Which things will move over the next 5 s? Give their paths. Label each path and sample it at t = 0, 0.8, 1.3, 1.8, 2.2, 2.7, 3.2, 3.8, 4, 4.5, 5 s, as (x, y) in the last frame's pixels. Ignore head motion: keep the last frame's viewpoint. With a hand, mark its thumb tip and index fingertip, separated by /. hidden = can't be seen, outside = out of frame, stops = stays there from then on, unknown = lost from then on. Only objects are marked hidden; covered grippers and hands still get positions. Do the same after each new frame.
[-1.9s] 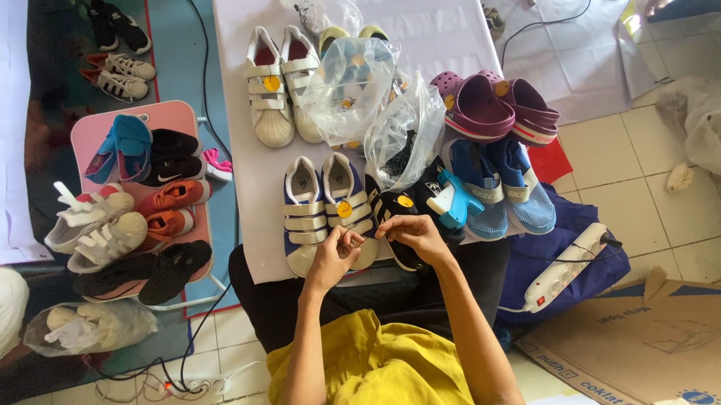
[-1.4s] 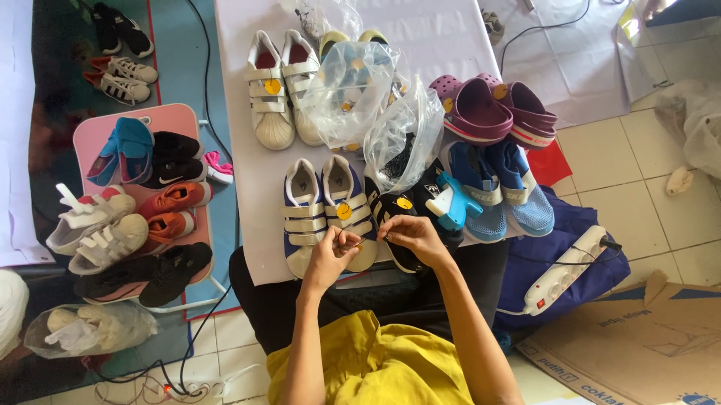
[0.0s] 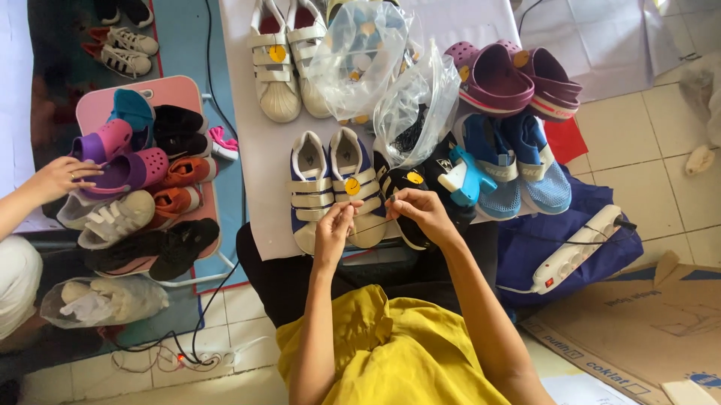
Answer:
thin black plastic loop fastener: (371, 205) (354, 208) (338, 202) (334, 189) (340, 190) (331, 193) (336, 189) (322, 191) stops
left hand: (352, 208)/(362, 205) (351, 210)/(359, 217) (332, 206)/(340, 206) (327, 195)/(339, 194) (343, 194)/(351, 188) (325, 186)/(337, 183) (335, 191)/(345, 186) (315, 194)/(319, 187) (320, 196)/(324, 192) (296, 184)/(315, 174) (307, 171)/(317, 180)
right hand: (392, 202)/(388, 204) (358, 209)/(356, 205) (340, 199)/(340, 195) (344, 186)/(341, 186) (341, 198)/(338, 196) (339, 196)/(337, 199) (338, 197)/(334, 198) (327, 195)/(324, 204) (323, 197)/(325, 207) (318, 196)/(319, 204) (316, 194)/(322, 199)

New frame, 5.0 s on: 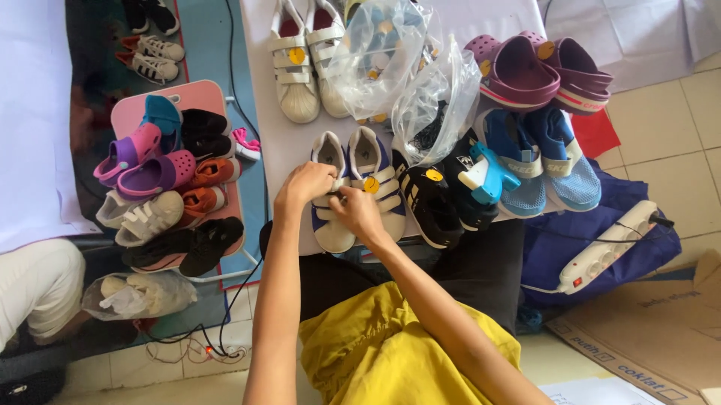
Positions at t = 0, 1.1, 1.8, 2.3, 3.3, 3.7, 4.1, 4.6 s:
thin black plastic loop fastener: (337, 192) (340, 189) (332, 193) (330, 192) (350, 198) (356, 198) stops
left hand: (324, 176)/(333, 185) (338, 188)/(333, 184) (329, 189)/(329, 181) (328, 182)/(326, 172) (348, 198)/(349, 202) stops
right hand: (332, 200)/(338, 205) (335, 196)/(342, 205) (347, 201)/(335, 197) (354, 206)/(338, 192) (365, 202)/(365, 189) (374, 197)/(373, 191) stops

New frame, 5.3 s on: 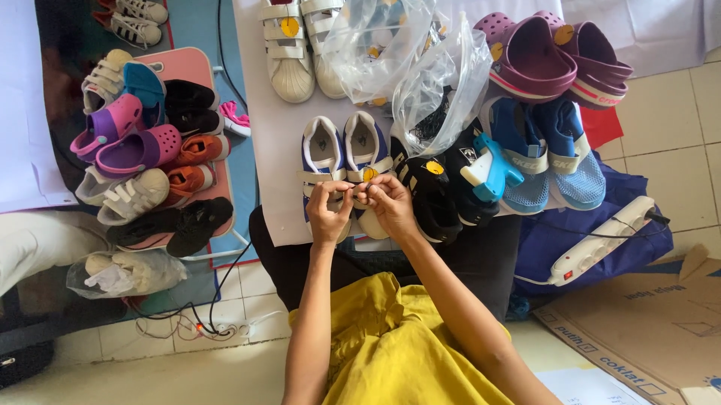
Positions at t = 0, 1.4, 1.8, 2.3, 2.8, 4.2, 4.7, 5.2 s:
thin black plastic loop fastener: (358, 186) (360, 187) (351, 189) (316, 197) (339, 189) (359, 188) stops
left hand: (350, 187)/(347, 191) (354, 188)/(351, 192) (346, 194)/(340, 195) (307, 200)/(301, 197) (327, 189)/(325, 187) (354, 192)/(350, 189) (352, 190)/(348, 187) (354, 190)/(355, 189)
right hand: (373, 187)/(375, 180) (378, 185)/(378, 179) (371, 188)/(364, 182) (338, 199)/(327, 195) (363, 198)/(353, 188) (373, 186)/(372, 179) (358, 186)/(356, 182) (360, 188)/(358, 184)

